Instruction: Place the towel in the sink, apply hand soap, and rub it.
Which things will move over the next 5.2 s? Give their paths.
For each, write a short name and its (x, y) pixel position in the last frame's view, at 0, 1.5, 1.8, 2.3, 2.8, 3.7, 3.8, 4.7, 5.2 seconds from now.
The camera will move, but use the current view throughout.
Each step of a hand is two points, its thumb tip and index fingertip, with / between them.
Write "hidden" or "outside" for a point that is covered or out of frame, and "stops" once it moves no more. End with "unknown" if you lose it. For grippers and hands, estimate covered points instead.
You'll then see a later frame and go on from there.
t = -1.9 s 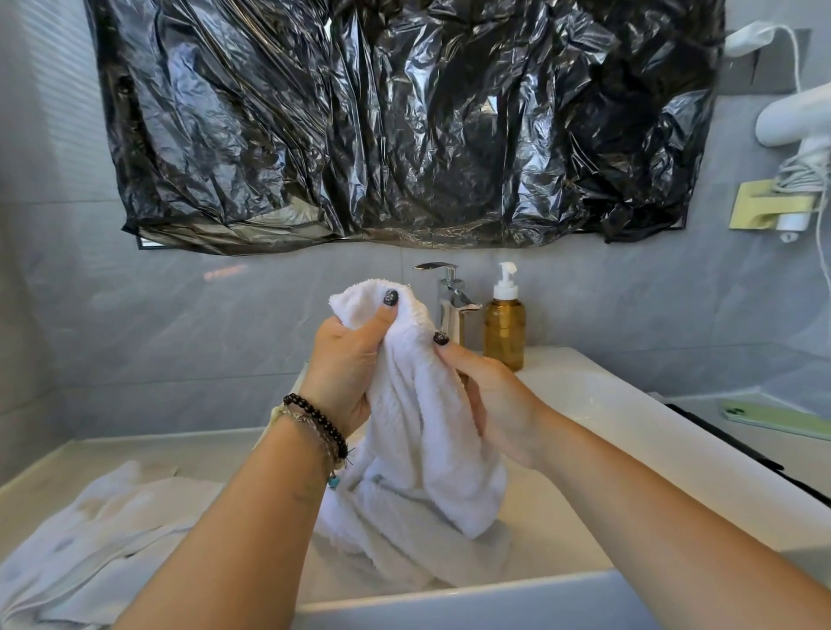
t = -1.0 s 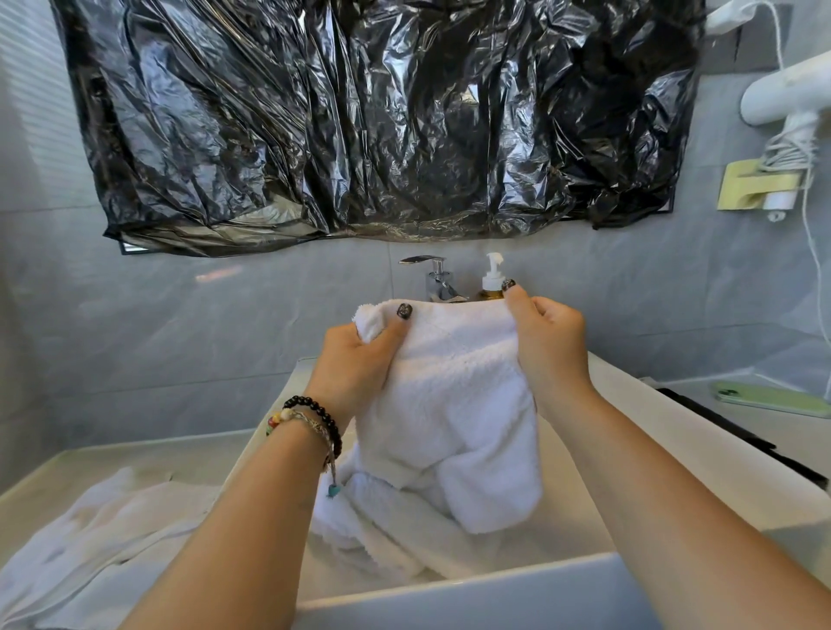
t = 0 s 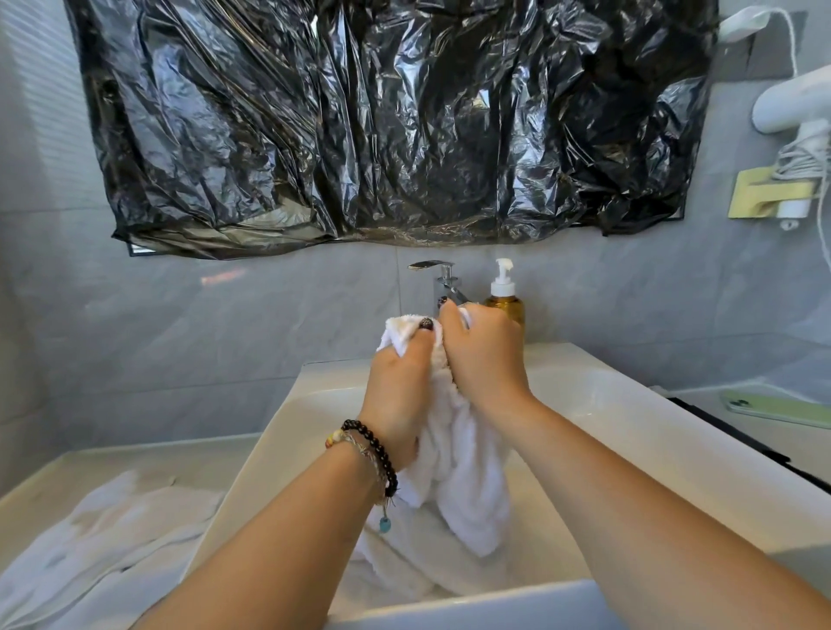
white terry towel: (441, 461) (444, 448) (438, 437) (425, 451) (434, 495) (435, 464) (433, 450) (424, 430) (431, 441)
left hand: (430, 336)/(446, 344) (410, 316)/(409, 329) (393, 312)/(367, 355) (396, 309)/(419, 336) (414, 320)/(422, 352) (415, 326)/(438, 350) (389, 309)/(417, 332) (320, 318)/(327, 310) (352, 344)/(321, 382)
right hand: (448, 303)/(460, 346) (449, 326)/(443, 343) (468, 302)/(454, 310) (446, 302)/(479, 343) (406, 315)/(401, 356) (443, 303)/(449, 356) (433, 305)/(438, 355) (475, 372)/(490, 396) (496, 342)/(476, 340)

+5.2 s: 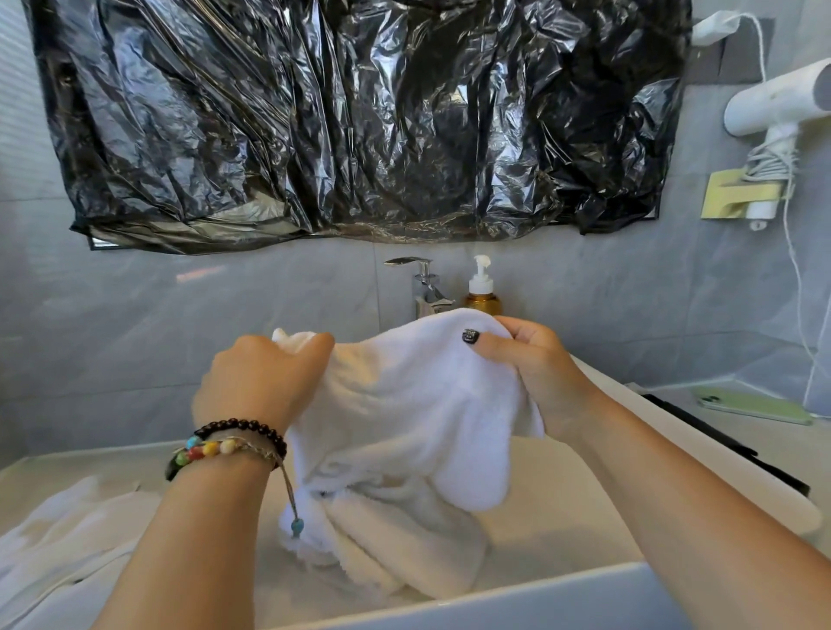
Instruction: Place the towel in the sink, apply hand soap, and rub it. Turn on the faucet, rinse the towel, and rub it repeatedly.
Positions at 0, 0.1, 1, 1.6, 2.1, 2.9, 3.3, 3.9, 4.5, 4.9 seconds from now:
white terry towel: (403, 442) (400, 444) (396, 473) (391, 477) (413, 467) (406, 482) (414, 474) (439, 489) (446, 482) (446, 482)
left hand: (322, 342)/(290, 381) (310, 344)/(280, 372) (378, 329)/(412, 337) (387, 333)/(420, 348) (408, 330)/(388, 361) (384, 320)/(418, 342) (422, 352)/(420, 377) (431, 413)/(434, 424) (417, 316)/(445, 327) (420, 335)/(445, 348)
right hand: (469, 340)/(450, 337) (462, 350)/(440, 334) (407, 372)/(405, 301) (391, 388)/(380, 306) (433, 340)/(435, 363) (405, 298)/(403, 340) (452, 348)/(485, 372) (443, 257)/(446, 261) (400, 232)/(407, 241) (490, 338)/(478, 330)

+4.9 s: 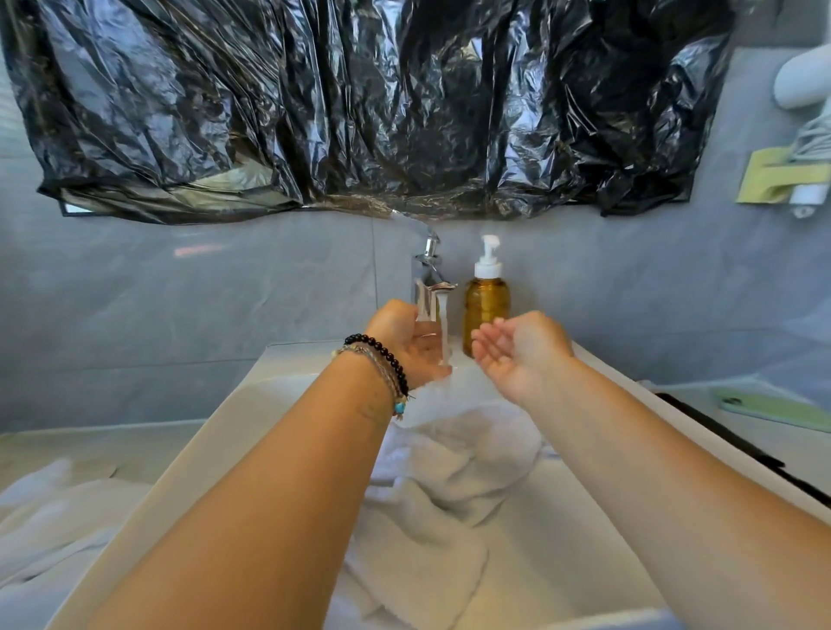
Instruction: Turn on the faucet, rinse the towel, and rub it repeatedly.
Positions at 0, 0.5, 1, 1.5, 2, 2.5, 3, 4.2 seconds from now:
white terry towel: (435, 500) (427, 507) (422, 484) (406, 486) (441, 478) (432, 490) (426, 521) (431, 541)
left hand: (418, 321)/(446, 337) (436, 425)/(413, 432) (440, 406)/(427, 409) (441, 375)/(456, 367) (459, 336)/(441, 342) (409, 410)/(419, 396) (386, 554)/(383, 499) (403, 549)/(396, 505)
right hand: (495, 328)/(482, 318) (453, 368)/(444, 381) (414, 193)/(427, 215) (478, 249)/(471, 276) (486, 359)/(476, 366) (466, 383)/(490, 405) (433, 485)/(457, 466) (450, 487)/(461, 484)

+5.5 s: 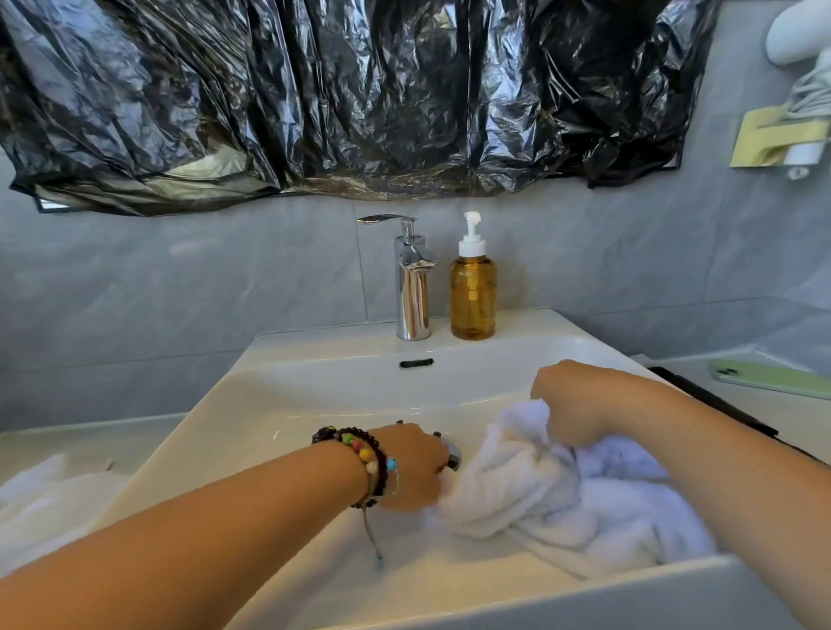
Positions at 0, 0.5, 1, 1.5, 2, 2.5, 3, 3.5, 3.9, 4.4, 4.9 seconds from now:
white terry towel: (565, 500) (461, 403) (403, 457) (404, 454) (384, 444) (396, 444) (391, 447) (405, 463) (401, 460) (377, 488) (399, 465)
left hand: (431, 471)/(441, 462) (391, 326)/(403, 316) (355, 346)/(365, 350) (372, 319)/(377, 345) (313, 281)/(321, 314) (363, 351)/(384, 359) (338, 323)/(354, 328) (366, 286)/(403, 324) (366, 309)/(380, 322) (342, 324)/(326, 339) (383, 316)/(379, 335)
right hand: (559, 435)/(556, 426) (425, 272)/(450, 280) (411, 370)/(408, 370) (407, 373)/(404, 364) (377, 353)/(404, 365) (406, 296)/(416, 295) (423, 300)/(421, 317) (391, 254)/(410, 302) (373, 258)/(364, 300) (332, 299)/(336, 344) (395, 287)/(389, 318)

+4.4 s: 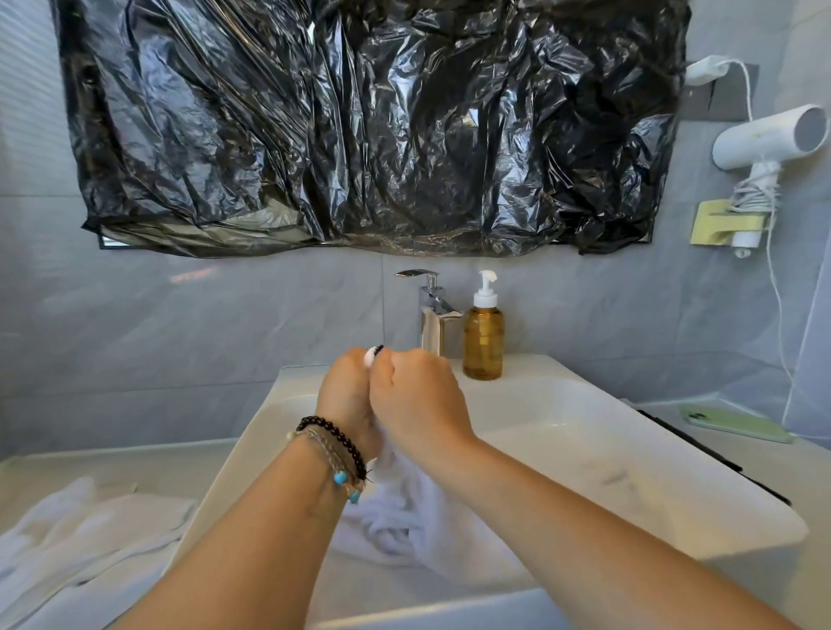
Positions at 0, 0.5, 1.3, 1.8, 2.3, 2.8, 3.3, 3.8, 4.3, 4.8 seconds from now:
white terry towel: (422, 507) (437, 488) (434, 479) (417, 502) (427, 483) (422, 474) (435, 479) (428, 472) (482, 460) (458, 480)
left hand: (386, 364)/(381, 376) (426, 359)/(424, 374) (428, 357)/(425, 391) (384, 322)/(411, 351) (404, 347)/(407, 368) (391, 328)/(377, 349) (389, 347)/(394, 382) (395, 340)/(377, 368) (435, 431)/(417, 406) (443, 425)/(430, 352)
right hand: (388, 343)/(385, 380) (432, 334)/(427, 360) (437, 349)/(436, 366) (394, 317)/(403, 370) (422, 319)/(419, 356) (421, 404)/(417, 391) (425, 347)/(462, 380) (428, 351)/(460, 384) (538, 346)/(569, 360) (443, 375)/(452, 395)

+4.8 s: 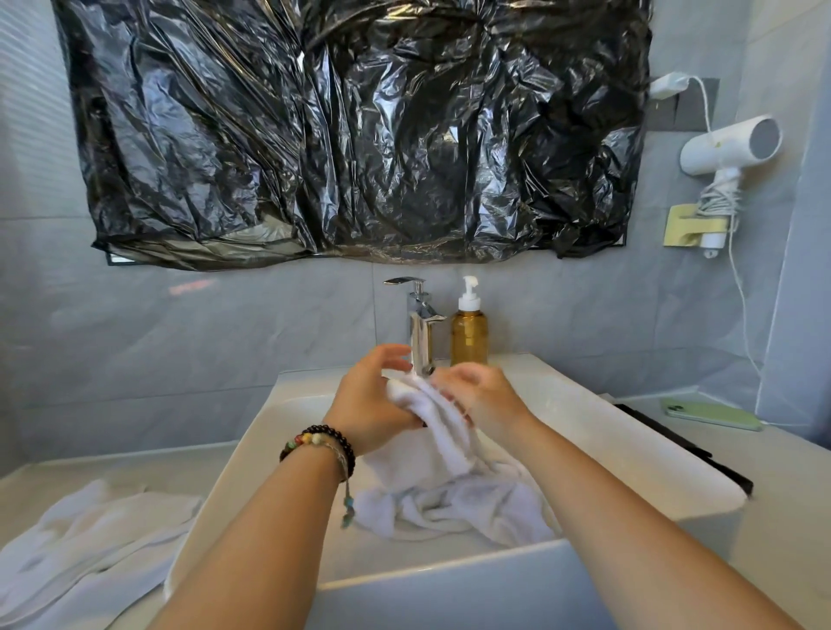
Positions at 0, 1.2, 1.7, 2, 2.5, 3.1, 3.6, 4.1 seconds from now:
white terry towel: (441, 468) (404, 471) (427, 461) (445, 447) (419, 443) (477, 449) (435, 460) (470, 410)
left hand: (427, 418)/(414, 352) (375, 341)/(393, 362) (395, 324)/(409, 352) (452, 411)/(437, 391) (373, 325)/(384, 331) (423, 421)/(373, 328) (399, 385)/(392, 382) (413, 395)/(401, 320)
right hand: (426, 373)/(435, 392) (393, 330)/(399, 376) (405, 363)/(402, 375) (438, 328)/(434, 334) (408, 363)/(410, 361) (452, 387)/(457, 377) (428, 439)/(431, 426) (402, 343)/(420, 345)

